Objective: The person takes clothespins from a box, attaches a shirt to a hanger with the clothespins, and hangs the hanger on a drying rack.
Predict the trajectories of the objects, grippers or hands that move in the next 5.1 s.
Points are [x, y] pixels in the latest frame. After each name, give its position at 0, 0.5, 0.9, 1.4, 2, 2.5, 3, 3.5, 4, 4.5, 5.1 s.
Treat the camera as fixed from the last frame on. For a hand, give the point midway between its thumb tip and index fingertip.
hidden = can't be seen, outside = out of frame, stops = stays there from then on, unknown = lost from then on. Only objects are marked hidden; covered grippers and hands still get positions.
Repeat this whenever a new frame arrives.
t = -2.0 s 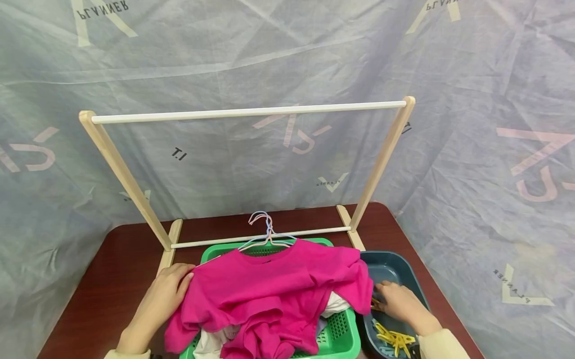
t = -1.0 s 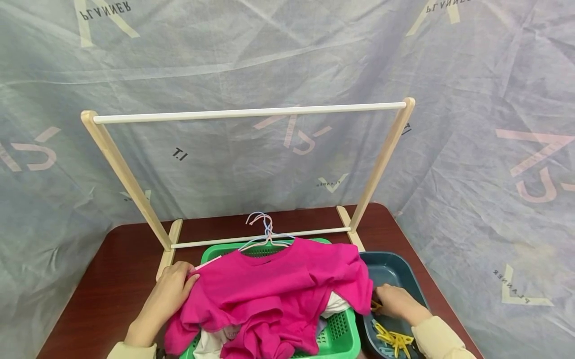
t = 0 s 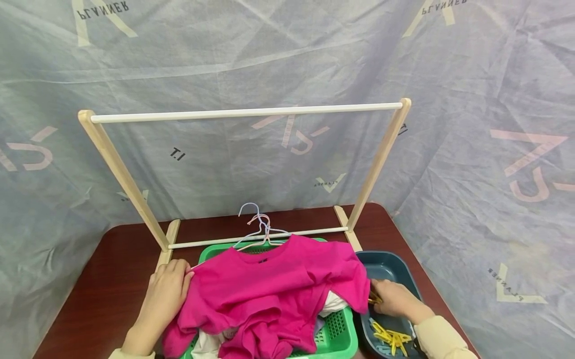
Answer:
yellow clothespin: [375, 297] [378, 285] [380, 273] [380, 256] [367, 256] [365, 256] [360, 249] [354, 244] [346, 240] [333, 235] [327, 236]
right hand: [375, 302] [381, 289] [378, 274] [381, 259] [368, 258] [366, 259] [359, 253] [357, 245] [347, 241] [335, 238] [331, 235]

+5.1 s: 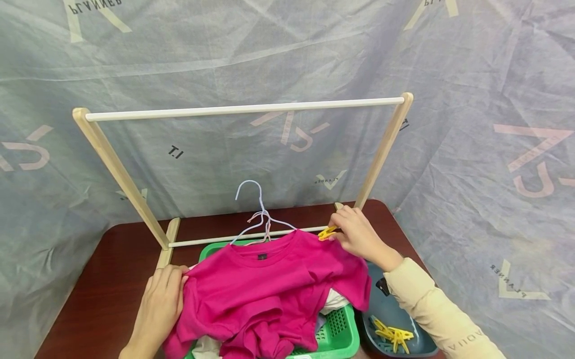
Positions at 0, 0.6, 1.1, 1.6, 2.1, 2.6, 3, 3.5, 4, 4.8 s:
left hand: [185, 274] [185, 274] [184, 274] [185, 272] [186, 269] stops
right hand: [332, 232] [329, 234] [327, 237] [325, 236] [335, 237] [363, 244] [377, 260] [380, 285] [378, 309] [380, 334]

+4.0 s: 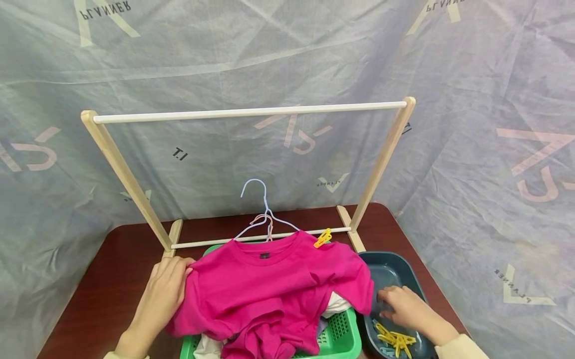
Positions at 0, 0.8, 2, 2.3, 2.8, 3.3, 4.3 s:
yellow clothespin: [384, 332] [382, 331] [382, 307] [387, 291] [387, 261] [369, 242] [310, 228]
right hand: [381, 313] [383, 338] [383, 312] [387, 295] [386, 264] [369, 244] [311, 229]

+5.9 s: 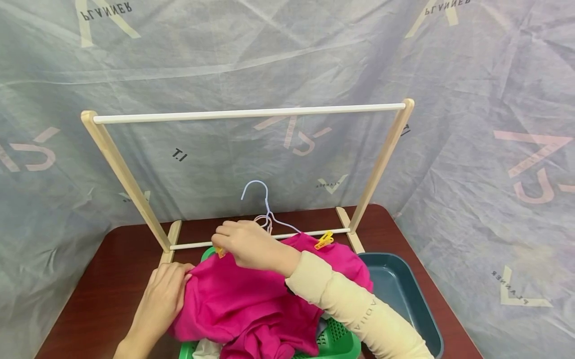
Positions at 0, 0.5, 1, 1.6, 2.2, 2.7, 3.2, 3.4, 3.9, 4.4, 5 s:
right hand: [227, 246] [222, 251] [219, 254] [218, 253] [265, 228] [316, 219] [343, 228] [347, 238] [339, 249] [337, 251] [343, 247]

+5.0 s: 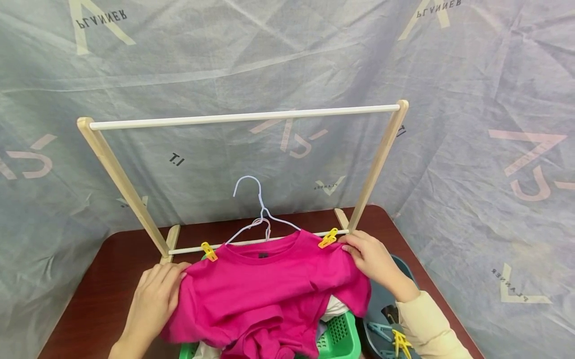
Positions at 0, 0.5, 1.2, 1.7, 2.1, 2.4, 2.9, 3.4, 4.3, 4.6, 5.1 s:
magenta T-shirt: [267, 288] [262, 275] [243, 245] [236, 243] [233, 248] [234, 255] [234, 258] stops
light blue wire hanger: [263, 211] [255, 187] [220, 132] [212, 133] [207, 141] [206, 149] [201, 155] [203, 155] [210, 154] stops
yellow clothespin: [329, 238] [327, 221] [303, 177] [284, 172] [277, 183] [275, 189] [270, 195] [272, 195] [276, 197] stops
yellow clothespin: [209, 251] [194, 227] [149, 173] [146, 168] [147, 176] [149, 181] [149, 188] [156, 185] [163, 181] stops
left hand: [184, 270] [168, 243] [123, 190] [122, 182] [128, 189] [131, 194] [133, 200] [139, 203] [156, 243] [174, 269] [202, 307]
right hand: [341, 248] [342, 231] [319, 189] [299, 185] [292, 193] [289, 201] [290, 206] [297, 209] [313, 225] [309, 241] [300, 268]

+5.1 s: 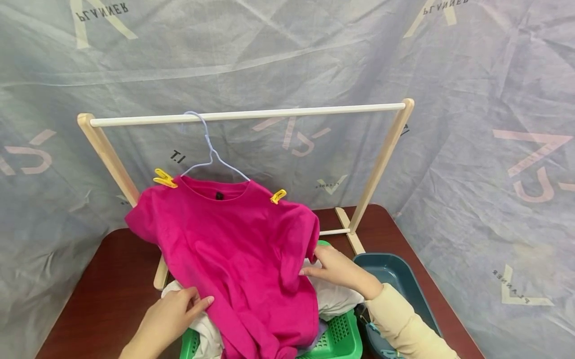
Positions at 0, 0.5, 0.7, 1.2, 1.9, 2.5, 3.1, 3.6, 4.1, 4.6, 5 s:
magenta T-shirt: [236, 258] [236, 258] [237, 258] [237, 256] [236, 251] [206, 238] [178, 217] [190, 215] [200, 215] [205, 215] [206, 215]
light blue wire hanger: [212, 152] [212, 152] [212, 152] [212, 152] [216, 150] [210, 151] [196, 150] [200, 148] stops
yellow clothespin: [279, 196] [279, 196] [279, 196] [279, 196] [282, 189] [274, 196] [261, 194] [260, 194] [260, 195] stops
yellow clothespin: [164, 178] [164, 178] [164, 178] [164, 178] [175, 175] [167, 173] [152, 170] [156, 158] stops
left hand: [204, 305] [216, 309] [226, 309] [232, 309] [201, 266] [154, 214] [128, 181] [139, 209] [149, 243] [166, 261] [166, 267]
right hand: [302, 267] [298, 282] [294, 282] [293, 279] [277, 253] [246, 230] [236, 227] [239, 232] [256, 237] [263, 243] [279, 243]

